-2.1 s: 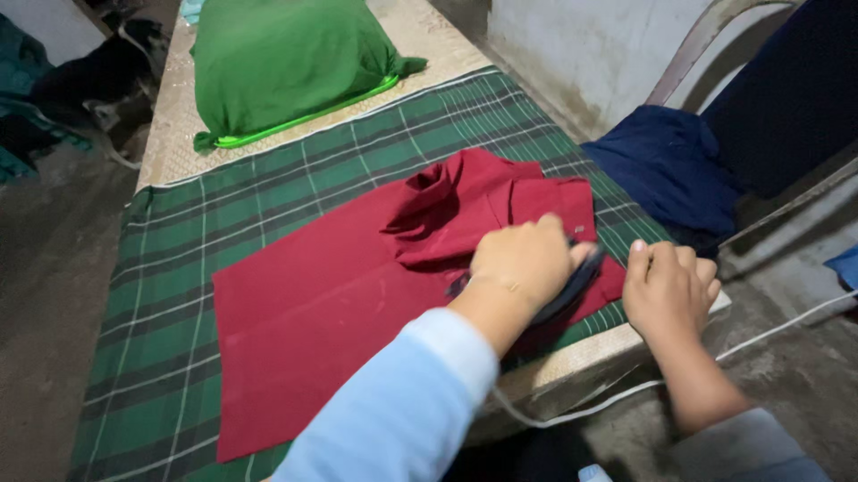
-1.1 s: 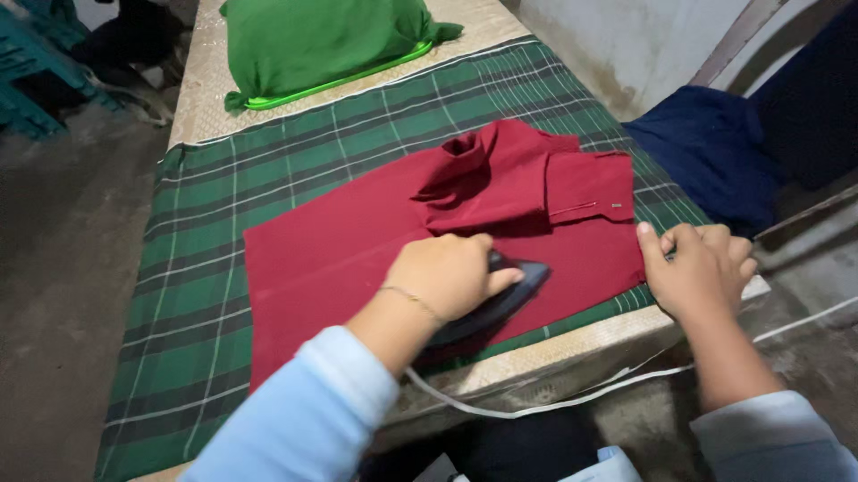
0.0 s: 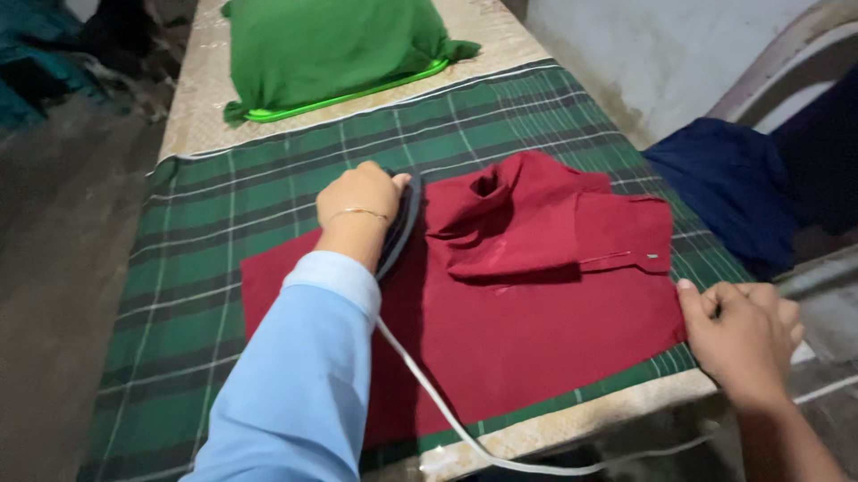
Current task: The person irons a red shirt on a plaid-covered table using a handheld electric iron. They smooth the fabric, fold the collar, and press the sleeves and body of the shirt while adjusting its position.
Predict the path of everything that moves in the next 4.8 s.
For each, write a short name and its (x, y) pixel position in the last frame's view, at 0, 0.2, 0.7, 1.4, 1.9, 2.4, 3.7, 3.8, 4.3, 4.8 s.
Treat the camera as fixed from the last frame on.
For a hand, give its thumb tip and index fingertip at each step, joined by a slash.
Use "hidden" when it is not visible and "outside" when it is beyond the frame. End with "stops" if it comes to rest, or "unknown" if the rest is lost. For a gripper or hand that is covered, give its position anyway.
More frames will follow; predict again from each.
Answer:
black electric iron with white cord: (394, 228) (397, 237) (424, 222) (413, 250) (427, 257) (411, 271) (222, 373) (209, 386) (164, 404) (164, 404)
red garment (shorts): (459, 292) (456, 297) (453, 291) (487, 284) (468, 289) (465, 293) (443, 300) (442, 302) (446, 302) (462, 289)
left hand: (408, 177)/(373, 185) (409, 187)/(374, 195) (433, 175)/(393, 180) (424, 191)/(377, 196) (426, 197)/(384, 201) (414, 211)/(374, 219) (212, 286)/(174, 314) (196, 303)/(159, 337) (203, 299)/(127, 291) (491, 196)/(502, 163)
right hand: (680, 292)/(697, 319) (680, 294)/(699, 319) (687, 289)/(703, 314) (682, 293)/(698, 315) (670, 298)/(690, 320) (667, 301)/(688, 321) (670, 291)/(687, 309) (670, 291)/(688, 308) (688, 270)/(699, 278) (631, 198)/(646, 185)

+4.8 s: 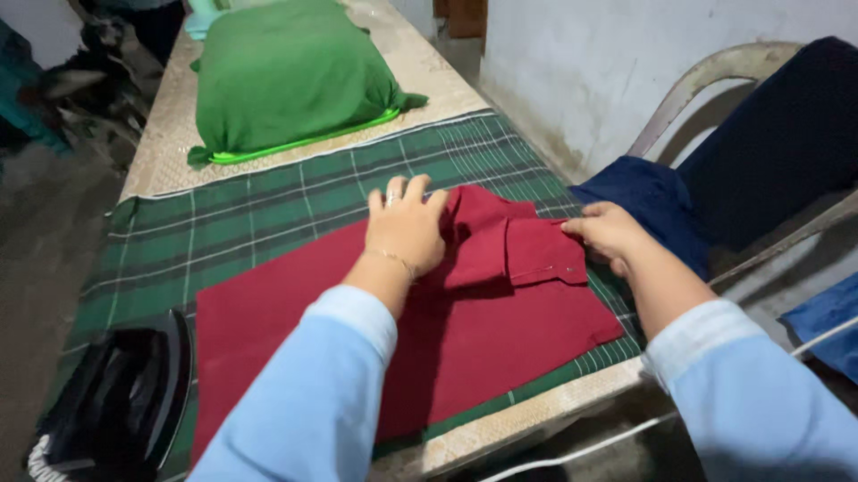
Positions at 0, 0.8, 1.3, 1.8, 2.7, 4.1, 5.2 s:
red garment (shorts): (416, 311) (393, 320) (392, 324) (395, 323) (385, 333) (347, 286) (440, 308)
left hand: (436, 222)/(444, 193) (295, 244)/(284, 226) (535, 247)/(525, 242) (242, 377)/(188, 348) outside/(238, 469) outside (282, 238)/(269, 246)
right hand: (564, 226)/(578, 215) (590, 328)/(582, 310) (595, 334)/(589, 324) (594, 349)/(584, 335) (595, 312)/(620, 304) unknown

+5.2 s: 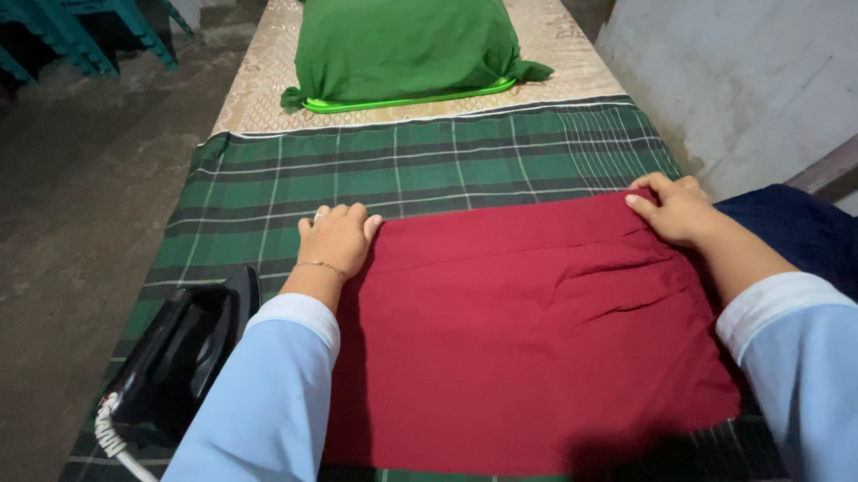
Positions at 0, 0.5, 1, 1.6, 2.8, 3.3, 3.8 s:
black electric iron with white cord: (182, 357) (182, 357) (182, 357) (314, 390) (402, 323) (430, 305) (380, 353)
red garment (shorts): (526, 332) (516, 328) (494, 314) (525, 307) (527, 321) (532, 325) (528, 329)
left hand: (376, 219)/(360, 222) (446, 261)/(433, 230) (280, 336)/(229, 280) (292, 360)/(270, 337) (409, 281)/(377, 275) (432, 271)/(412, 256) (386, 331)/(373, 307)
right hand: (635, 202)/(637, 189) (623, 202)/(652, 167) (728, 294)/(720, 312) (743, 292)/(719, 305) (708, 283)/(701, 292) (707, 290)/(709, 295) (717, 290)/(706, 293)

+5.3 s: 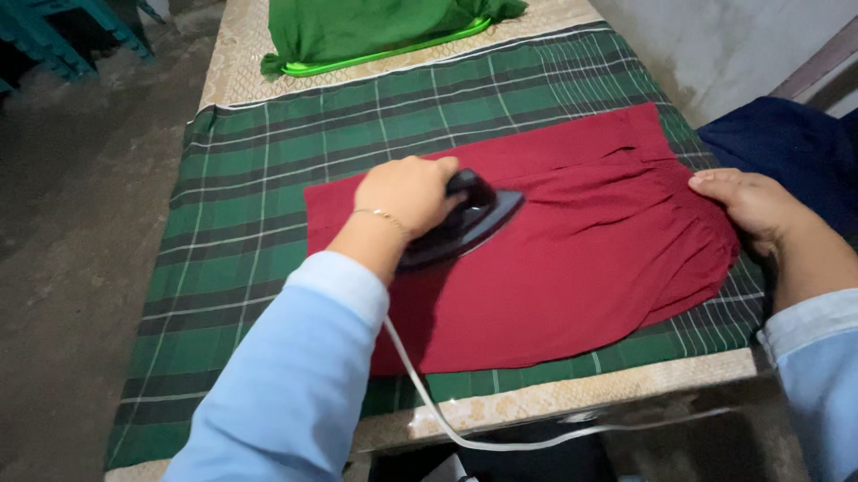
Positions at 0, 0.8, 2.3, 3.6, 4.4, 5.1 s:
black electric iron with white cord: (453, 222) (385, 232) (373, 205) (552, 143) (553, 131) (541, 141)
left hand: (458, 202)/(443, 184) (385, 204)/(380, 188) (372, 177)/(354, 174) (553, 118)/(546, 108) (553, 106)/(545, 96) (547, 109)/(537, 103)
right hand: (697, 183)/(687, 184) (698, 186)/(690, 184) (630, 113)/(627, 114) (659, 127)/(665, 122) (659, 130)/(664, 117) (636, 117)/(649, 137)

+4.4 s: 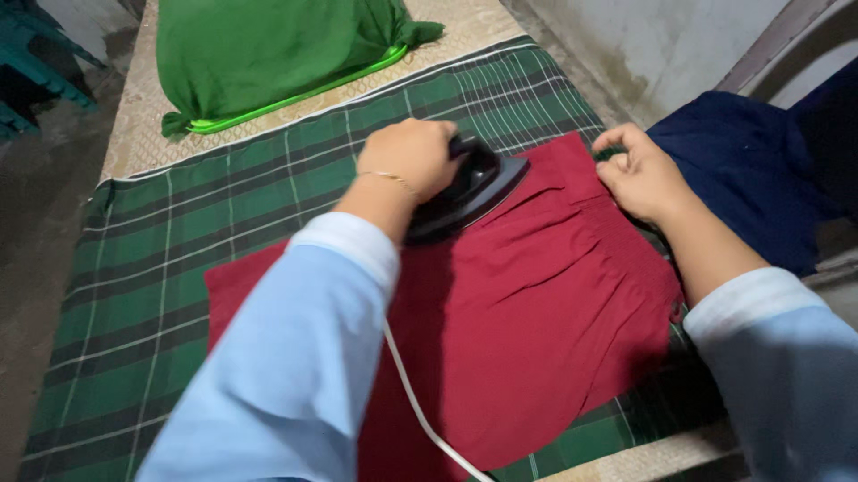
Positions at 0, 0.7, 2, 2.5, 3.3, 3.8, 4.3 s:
black electric iron with white cord: (464, 190) (451, 205) (511, 180) (331, 230) (464, 189) (455, 206) (456, 203)
red garment (shorts): (459, 311) (456, 318) (462, 315) (431, 316) (449, 308) (446, 307) (443, 306)
left hand: (457, 163)/(448, 151) (448, 170)/(439, 161) (500, 148)/(479, 97) (334, 202)/(339, 166) (445, 154)/(452, 147) (447, 180)/(450, 171) (440, 173)/(443, 163)
right hand: (591, 165)/(596, 148) (568, 146)/(587, 165) (571, 156)/(588, 153) (576, 160)/(593, 157) (592, 169)/(593, 161) (582, 170)/(596, 181) (588, 164)/(593, 172)

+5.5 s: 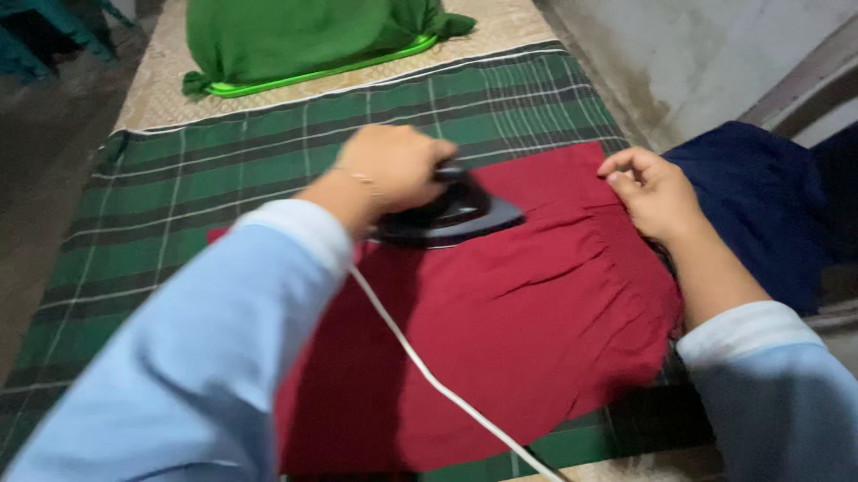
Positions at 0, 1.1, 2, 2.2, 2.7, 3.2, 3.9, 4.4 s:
black electric iron with white cord: (445, 212) (327, 209) (270, 227) (262, 245) (217, 304) (224, 338) (313, 294) (359, 290)
red garment (shorts): (456, 305) (483, 301) (496, 289) (501, 288) (487, 276) (484, 290) (485, 285) (479, 291)
left hand: (439, 185)/(443, 167) (295, 180)/(297, 174) (224, 197)/(235, 201) (206, 208)/(220, 214) (175, 272)/(192, 259) (195, 303)/(200, 295) (287, 267)/(301, 262) (345, 262)/(345, 257)
right hand: (608, 178)/(603, 176) (615, 176)/(611, 171) (623, 169)/(618, 168) (629, 162)/(622, 165) (603, 169)/(607, 170) (597, 179)/(609, 180) (631, 181)/(636, 182) (631, 191)/(631, 194)

